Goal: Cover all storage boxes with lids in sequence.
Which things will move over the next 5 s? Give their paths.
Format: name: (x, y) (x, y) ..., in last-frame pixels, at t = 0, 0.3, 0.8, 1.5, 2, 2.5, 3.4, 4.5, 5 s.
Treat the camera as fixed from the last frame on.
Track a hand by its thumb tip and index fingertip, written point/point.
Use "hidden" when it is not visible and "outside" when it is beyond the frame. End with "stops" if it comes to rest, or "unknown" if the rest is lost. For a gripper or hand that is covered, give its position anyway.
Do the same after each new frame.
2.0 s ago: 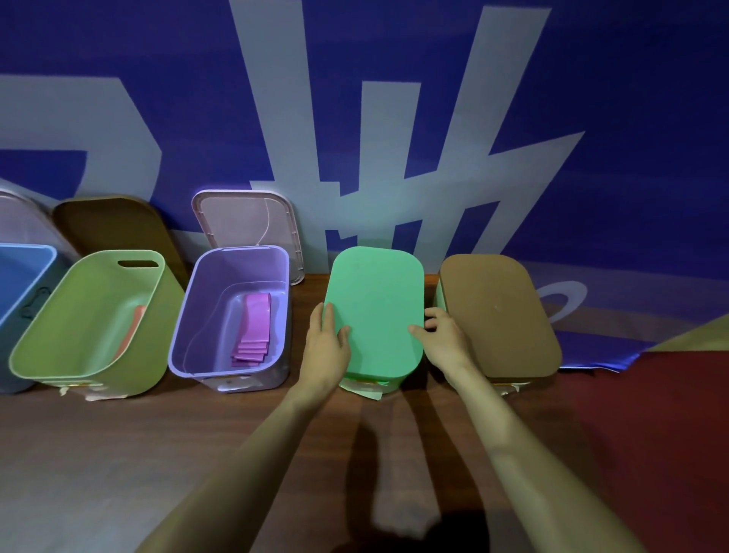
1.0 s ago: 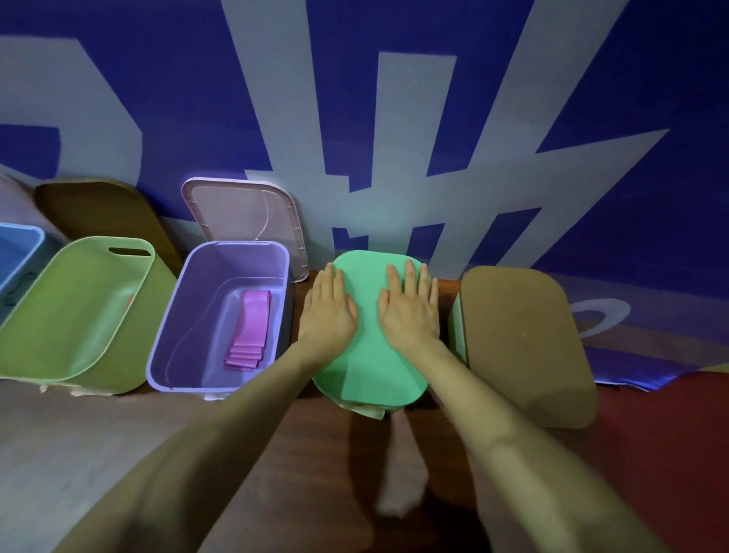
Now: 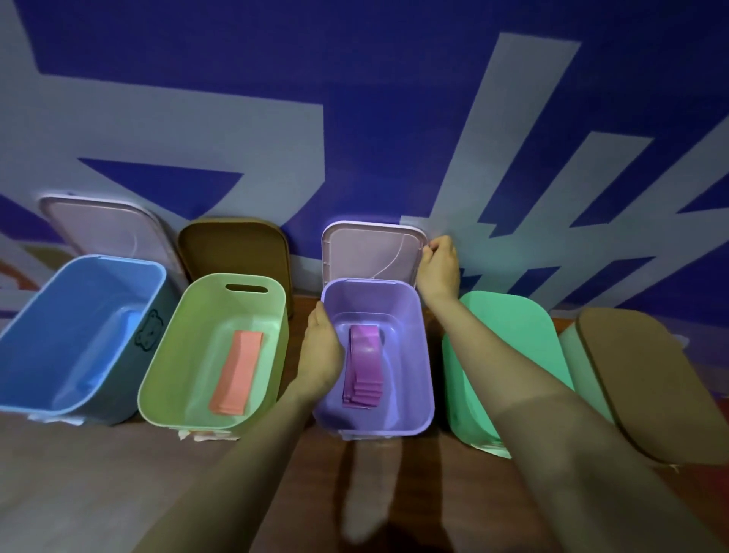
pale lilac lid: (374, 260) (379, 259) (353, 291) (363, 347) (373, 354) (377, 356) (374, 357) (377, 356) (372, 353)
left hand: (343, 321)/(334, 303) (340, 323)/(335, 308) (281, 286)/(304, 281) (311, 389)/(311, 360) (342, 364)/(333, 337) (352, 369)/(342, 347) (345, 343)/(327, 317) (343, 280)/(334, 280) (372, 372)/(362, 352)
right hand: (430, 246)/(430, 251) (437, 247)/(433, 246) (427, 290)/(414, 283) (403, 353)/(415, 324) (427, 367)/(432, 357) (426, 380)/(430, 350) (383, 339)/(398, 308) (423, 285)/(424, 293) (407, 359)/(407, 339)

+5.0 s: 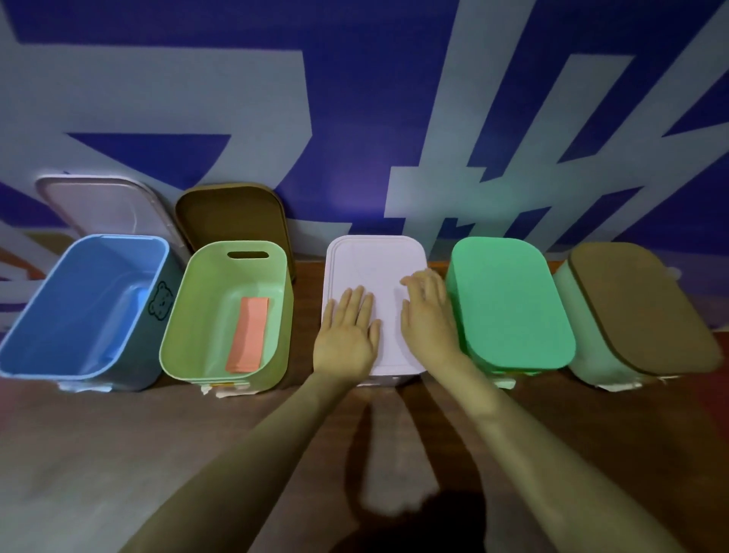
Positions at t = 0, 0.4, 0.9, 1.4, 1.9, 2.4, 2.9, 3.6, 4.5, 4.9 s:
brown lid: (235, 221) (235, 221) (235, 221) (224, 227) (190, 260) (235, 298) (246, 300) (232, 299) (229, 307) (240, 309)
left hand: (376, 317)/(365, 303) (326, 296)/(336, 287) (164, 309)/(167, 295) (192, 300)/(197, 305) (150, 285)/(151, 289) (182, 313)/(184, 293) (177, 296)/(183, 283) (180, 312)/(177, 298) (185, 322)/(172, 301) (205, 322)/(179, 297)
right hand: (409, 305)/(407, 286) (394, 287)/(391, 270) (253, 237)/(255, 199) (229, 196)/(232, 186) (205, 270)/(203, 264) (229, 303)/(240, 291) (278, 294)/(296, 281) (239, 280)/(269, 258) (238, 302)/(270, 286) (264, 318)/(287, 298)

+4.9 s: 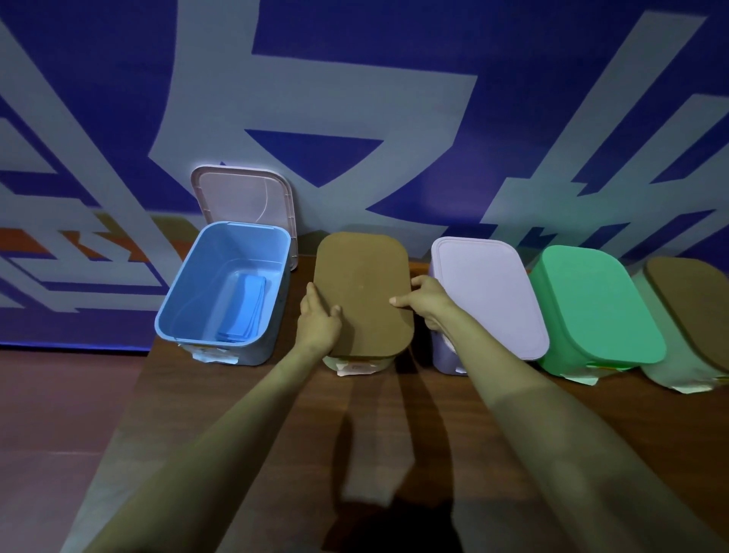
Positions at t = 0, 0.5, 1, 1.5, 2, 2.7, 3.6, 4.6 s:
pale lilac lid: (245, 203) (245, 203) (245, 203) (245, 203) (245, 203) (248, 201) (204, 221) (245, 272)
left hand: (337, 303)/(309, 280) (327, 286)/(312, 281) (324, 257)/(315, 261) (330, 232)/(320, 231) (339, 245)/(338, 236) (204, 268)/(198, 248) (141, 245)/(179, 254) (173, 288)/(178, 274)
right hand: (390, 302)/(403, 287) (385, 286)/(400, 281) (367, 265)/(389, 234) (365, 259)/(368, 236) (366, 259)/(369, 240) (294, 203)/(285, 178) (222, 213)/(215, 211) (263, 261)/(281, 249)

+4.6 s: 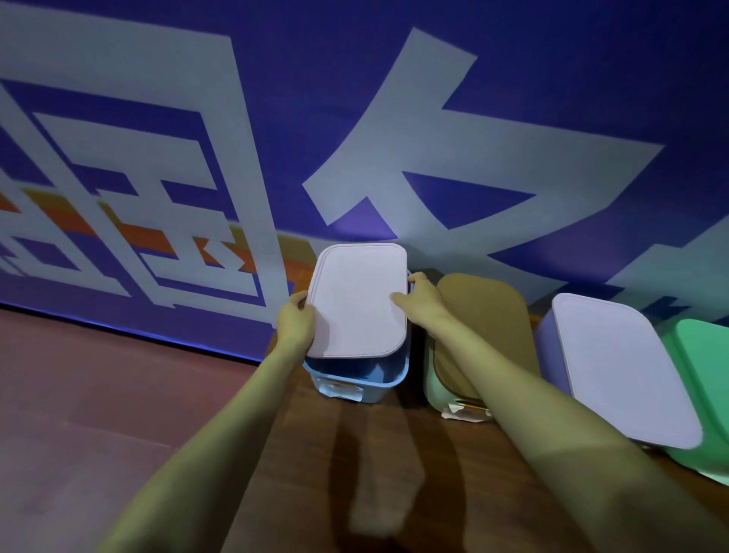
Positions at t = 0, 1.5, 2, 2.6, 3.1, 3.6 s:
pale lilac lid: (359, 300) (352, 310) (351, 312) (347, 320) (349, 321) (350, 312)
left hand: (306, 309)/(307, 295) (337, 310)/(324, 290) (342, 308)/(327, 287) (336, 241)/(330, 253) (336, 245)/(323, 245) (336, 310)/(315, 287)
right hand: (393, 295)/(406, 285) (383, 311)/(398, 292) (369, 286)/(391, 263) (360, 275)/(376, 256) (355, 275)/(375, 254) (358, 296)/(362, 277)

